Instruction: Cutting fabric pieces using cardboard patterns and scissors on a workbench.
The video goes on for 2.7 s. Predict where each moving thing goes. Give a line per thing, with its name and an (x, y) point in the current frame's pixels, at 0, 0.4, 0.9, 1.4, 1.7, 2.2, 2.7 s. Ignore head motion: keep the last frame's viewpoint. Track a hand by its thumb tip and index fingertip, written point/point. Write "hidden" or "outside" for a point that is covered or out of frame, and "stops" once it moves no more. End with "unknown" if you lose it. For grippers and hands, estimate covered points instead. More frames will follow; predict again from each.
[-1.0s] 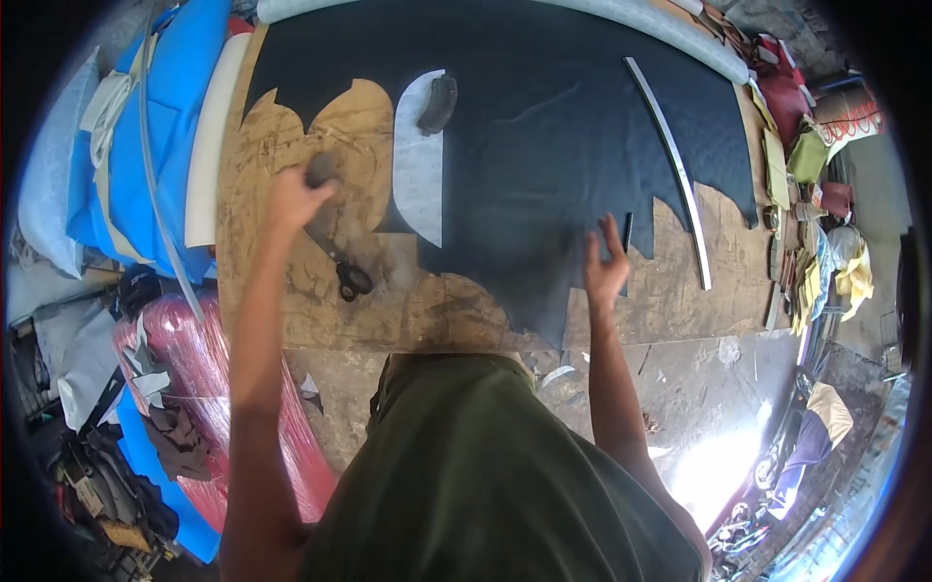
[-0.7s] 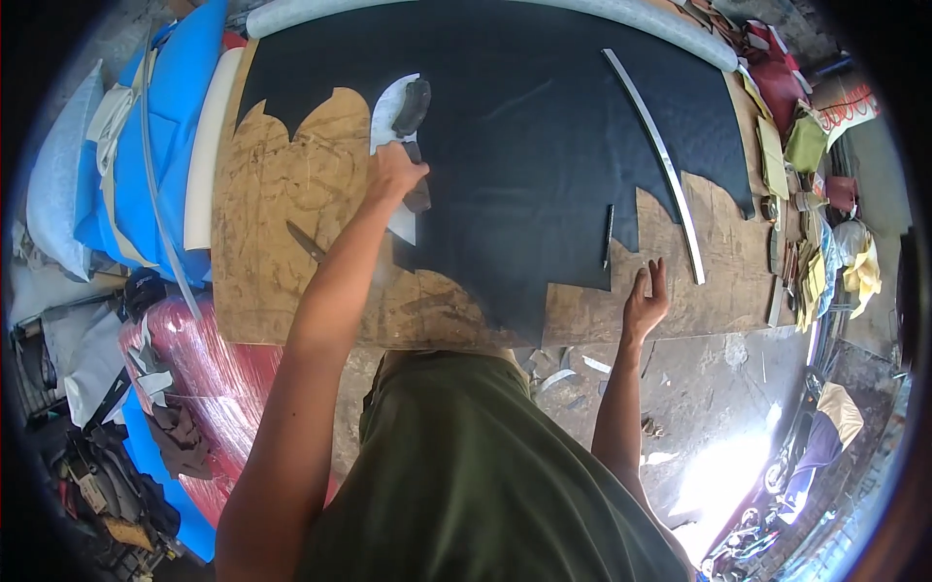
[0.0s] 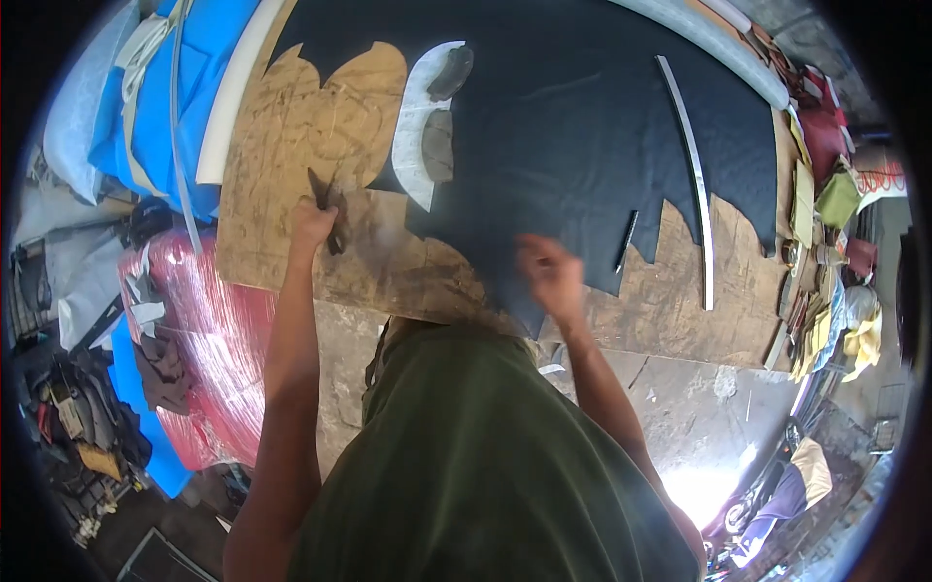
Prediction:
black scissors: (326, 208) (395, 243) (424, 279) (419, 260) (419, 258) (430, 245) (456, 238)
left hand: (333, 203)/(322, 209) (405, 250)/(417, 235) (406, 230)/(422, 209) (407, 232)/(422, 210) unknown
right hand: (532, 259)/(527, 244) (425, 285)/(417, 258) (424, 336)/(437, 303) (417, 308)/(436, 280) (420, 298)/(440, 271) (446, 301)/(454, 273) (511, 281)/(488, 253)

